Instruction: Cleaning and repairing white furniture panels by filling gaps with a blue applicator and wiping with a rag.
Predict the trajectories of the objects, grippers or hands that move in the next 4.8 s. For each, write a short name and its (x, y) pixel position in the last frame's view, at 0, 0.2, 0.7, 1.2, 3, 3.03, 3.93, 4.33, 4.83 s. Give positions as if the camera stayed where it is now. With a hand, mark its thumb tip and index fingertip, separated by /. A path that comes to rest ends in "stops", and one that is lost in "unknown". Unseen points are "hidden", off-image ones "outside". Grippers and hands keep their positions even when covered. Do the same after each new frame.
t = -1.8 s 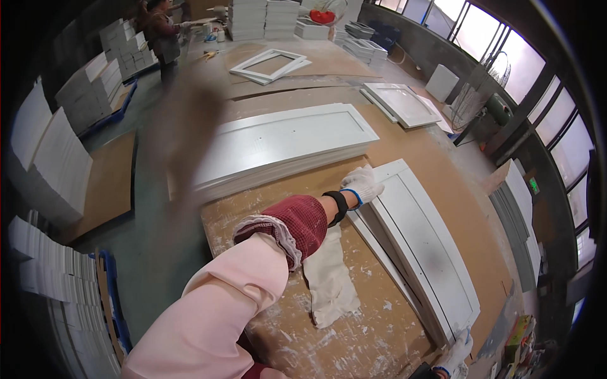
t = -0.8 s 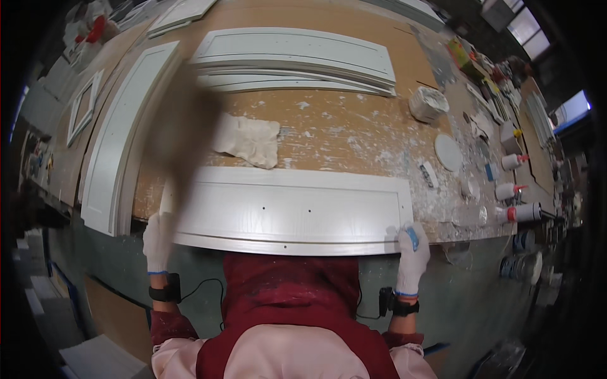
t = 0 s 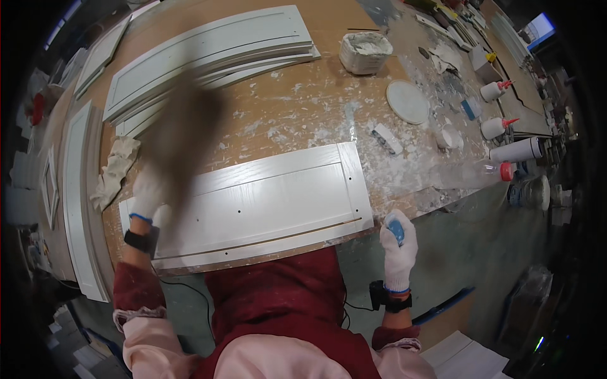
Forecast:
long white grooved furniture panel: (258, 205) (258, 205) (222, 225) (201, 223) (215, 230) (214, 231) (221, 230) (220, 232) (219, 220)
blue filler applicator: (396, 231) (399, 202) (382, 183) (197, 240) (219, 287) (216, 288) (211, 294) (213, 293) (228, 280)
flat metal scraper blade: hidden hidden hidden (128, 147) (391, 227) (385, 224) (331, 265) (320, 266) (341, 227)
left hand: (177, 177)/(167, 161) (216, 198)/(204, 167) (208, 213)/(199, 186) (200, 229)/(209, 211) (228, 275)/(220, 272) (226, 276)/(218, 273) (225, 276)/(213, 279) (231, 277)/(214, 276) (246, 264)/(229, 262)
right hand: (380, 229)/(389, 212) (382, 201)/(398, 183) (366, 188)/(377, 169) (208, 247)/(188, 209) (395, 231)/(393, 222) (393, 232)/(391, 223) (356, 271)/(345, 263) (347, 268)/(338, 261) (358, 241)/(349, 225)

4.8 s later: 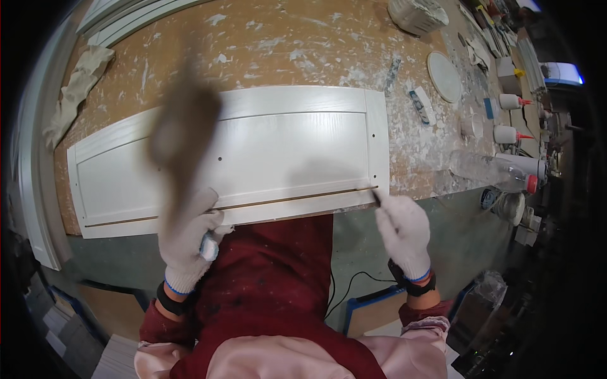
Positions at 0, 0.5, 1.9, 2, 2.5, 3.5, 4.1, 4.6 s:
long white grooved furniture panel: (204, 161) (208, 155) (162, 174) (171, 155) (176, 152) (170, 159) (205, 155) (194, 159)
blue filler applicator: (208, 247) (149, 249) (202, 243) (212, 240) (215, 246) (186, 250) (177, 252) (177, 255)
flat metal scraper blade: (376, 197) hidden (69, 200) hidden hidden (107, 113) (168, 88) (99, 145)
left hand: (233, 227)/(211, 222) (162, 221)/(153, 216) (191, 230)/(184, 221) (203, 227)/(196, 214) (203, 230)/(202, 216) (187, 231)/(171, 226) (187, 232)/(167, 231) (190, 235)/(166, 229)
right hand: (372, 215)/(367, 195) (242, 202)/(237, 186) (100, 177)/(100, 171) (116, 218)/(114, 215) (123, 239)/(119, 235) (149, 111)/(161, 102) (225, 96)/(229, 90) (149, 129)/(150, 127)

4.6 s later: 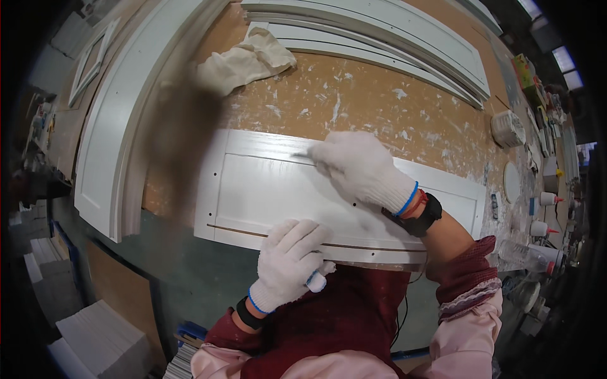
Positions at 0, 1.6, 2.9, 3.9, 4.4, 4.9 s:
long white grooved furniture panel: (365, 207) (349, 211) (333, 220) (318, 195) (312, 197) (320, 191)
blue filler applicator: (315, 281) (272, 277) (260, 284) (324, 278) (332, 274) (340, 272)
flat metal scraper blade: (301, 155) (437, 168) (466, 220) (350, 130) (231, 156) hidden
left hand: (331, 266)/(317, 256) (296, 259)/(283, 255) (284, 270)/(268, 266) (318, 263)/(316, 256) (322, 256)/(323, 249) (327, 258)/(327, 248)
right hand: (323, 160)/(321, 157) (445, 186)/(441, 181) (465, 233)/(465, 227) (352, 156)/(355, 142) (254, 156)/(244, 145) (228, 225)/(219, 218)

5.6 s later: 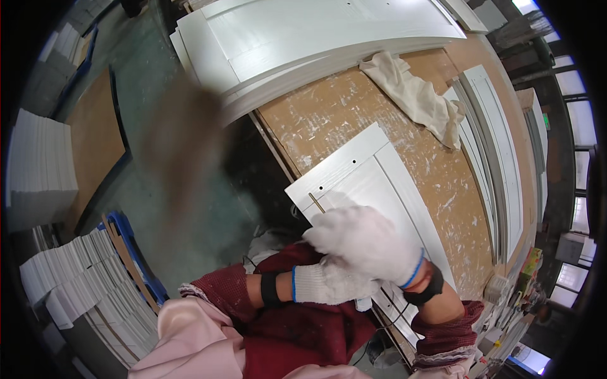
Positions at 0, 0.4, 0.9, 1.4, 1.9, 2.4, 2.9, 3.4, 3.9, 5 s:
long white grooved furniture panel: (391, 237) (393, 241) (396, 250) (431, 297) (429, 313) (429, 313) (415, 306) (420, 305) (429, 312) (433, 315)
blue filler applicator: (363, 303) (362, 306) (355, 306) (381, 332) (363, 356) (366, 357) (353, 360) (349, 356) (380, 371) (384, 364)
flat metal scraper blade: hidden (414, 229) (472, 229) (471, 232) stops
left hand: (364, 293)/(368, 289) (364, 290)/(365, 285) (361, 296)/(363, 288) (394, 339)/(405, 303) (355, 336)/(391, 335) (383, 294)/(418, 296) (369, 288)/(404, 292) (346, 303)/(389, 303) (361, 325)/(392, 318) (365, 326)/(398, 322)
right hand: (330, 244)/(322, 232) (425, 241)/(421, 227) (456, 257)/(476, 234) (365, 334)/(391, 320) (354, 361)/(373, 349) (359, 364)/(375, 350) (348, 362)/(362, 351) (343, 359)/(355, 346) (373, 366)/(391, 367) (382, 362)/(399, 362)

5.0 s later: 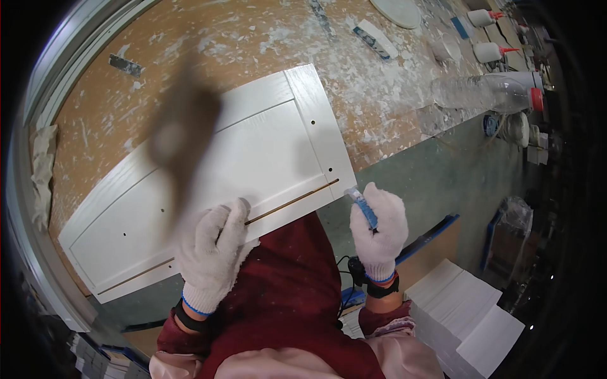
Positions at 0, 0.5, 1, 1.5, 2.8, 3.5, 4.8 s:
long white grooved furniture panel: (152, 216) (144, 221) (135, 227) (131, 231) (128, 231) (125, 229) (130, 220)
blue filler applicator: (363, 208) (373, 203) (351, 183) (351, 181) (357, 188) (350, 181) (310, 59)
right hand: (362, 204)/(375, 183) (362, 202)/(378, 182) (341, 184)/(346, 155) (340, 178)/(336, 151) (348, 191)/(341, 165) (344, 181)/(336, 156) (317, 58)/(303, 45)

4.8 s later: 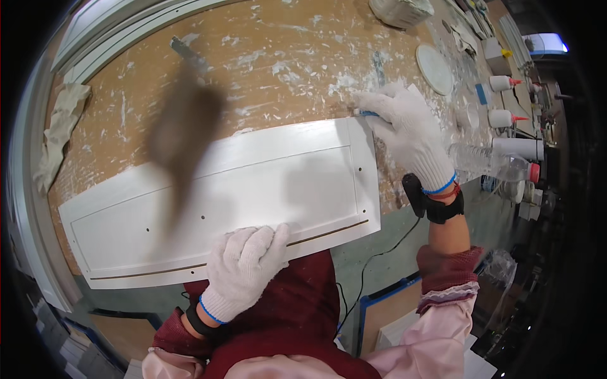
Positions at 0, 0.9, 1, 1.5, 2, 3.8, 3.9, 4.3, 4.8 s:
blue filler applicator: (368, 114) (358, 111) (348, 114) (358, 111) (327, 114) (399, 167) (395, 167) (383, 158) (374, 164)
left hand: (270, 254)/(282, 231) (273, 254)/(278, 228) (273, 255)/(281, 230) (276, 237)/(280, 236) (276, 255)/(280, 230) (215, 281)/(204, 244) (212, 281)/(200, 245) (212, 278)/(195, 244) (216, 278)/(198, 245)
right hand: (374, 115)/(365, 100) (359, 116)/(350, 100) (352, 116)/(343, 101) (352, 114)/(344, 99) (331, 115)/(324, 108) (390, 172)/(387, 152) (388, 171)/(385, 151) (375, 161)/(372, 137) (368, 163)/(361, 148)

